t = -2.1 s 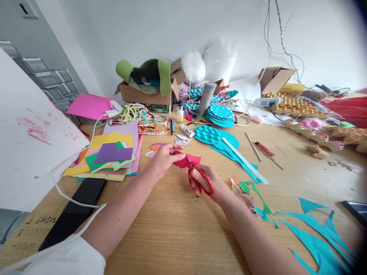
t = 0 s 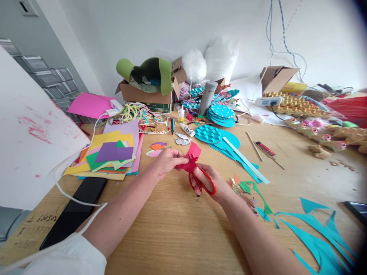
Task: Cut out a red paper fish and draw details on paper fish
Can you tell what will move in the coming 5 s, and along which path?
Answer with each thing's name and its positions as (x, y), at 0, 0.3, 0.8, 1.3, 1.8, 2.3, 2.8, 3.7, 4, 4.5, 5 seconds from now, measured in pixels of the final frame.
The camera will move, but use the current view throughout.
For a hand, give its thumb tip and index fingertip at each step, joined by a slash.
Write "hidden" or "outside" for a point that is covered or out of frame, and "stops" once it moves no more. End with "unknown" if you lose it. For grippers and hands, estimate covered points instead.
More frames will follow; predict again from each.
red paper piece: (192, 157) (191, 158) (191, 158) (191, 158) (190, 158) (192, 157) (194, 156) (185, 157) stops
left hand: (191, 161)/(186, 163) (192, 161)/(187, 163) (192, 161)/(187, 163) (192, 161)/(187, 163) (192, 161)/(187, 163) (193, 164)/(189, 163) (188, 156)/(186, 154) (185, 153)/(183, 154) (187, 155)/(185, 156) (189, 158)/(186, 159) (189, 159)/(186, 161)

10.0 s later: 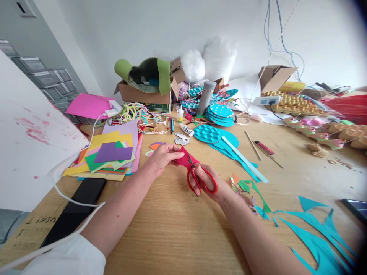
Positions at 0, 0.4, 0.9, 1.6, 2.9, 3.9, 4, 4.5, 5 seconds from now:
left hand: (187, 155)/(184, 153) (189, 162)/(185, 158) (190, 162)/(187, 161) (190, 163)/(187, 164) (190, 163)/(187, 165) (188, 159)/(184, 159) stops

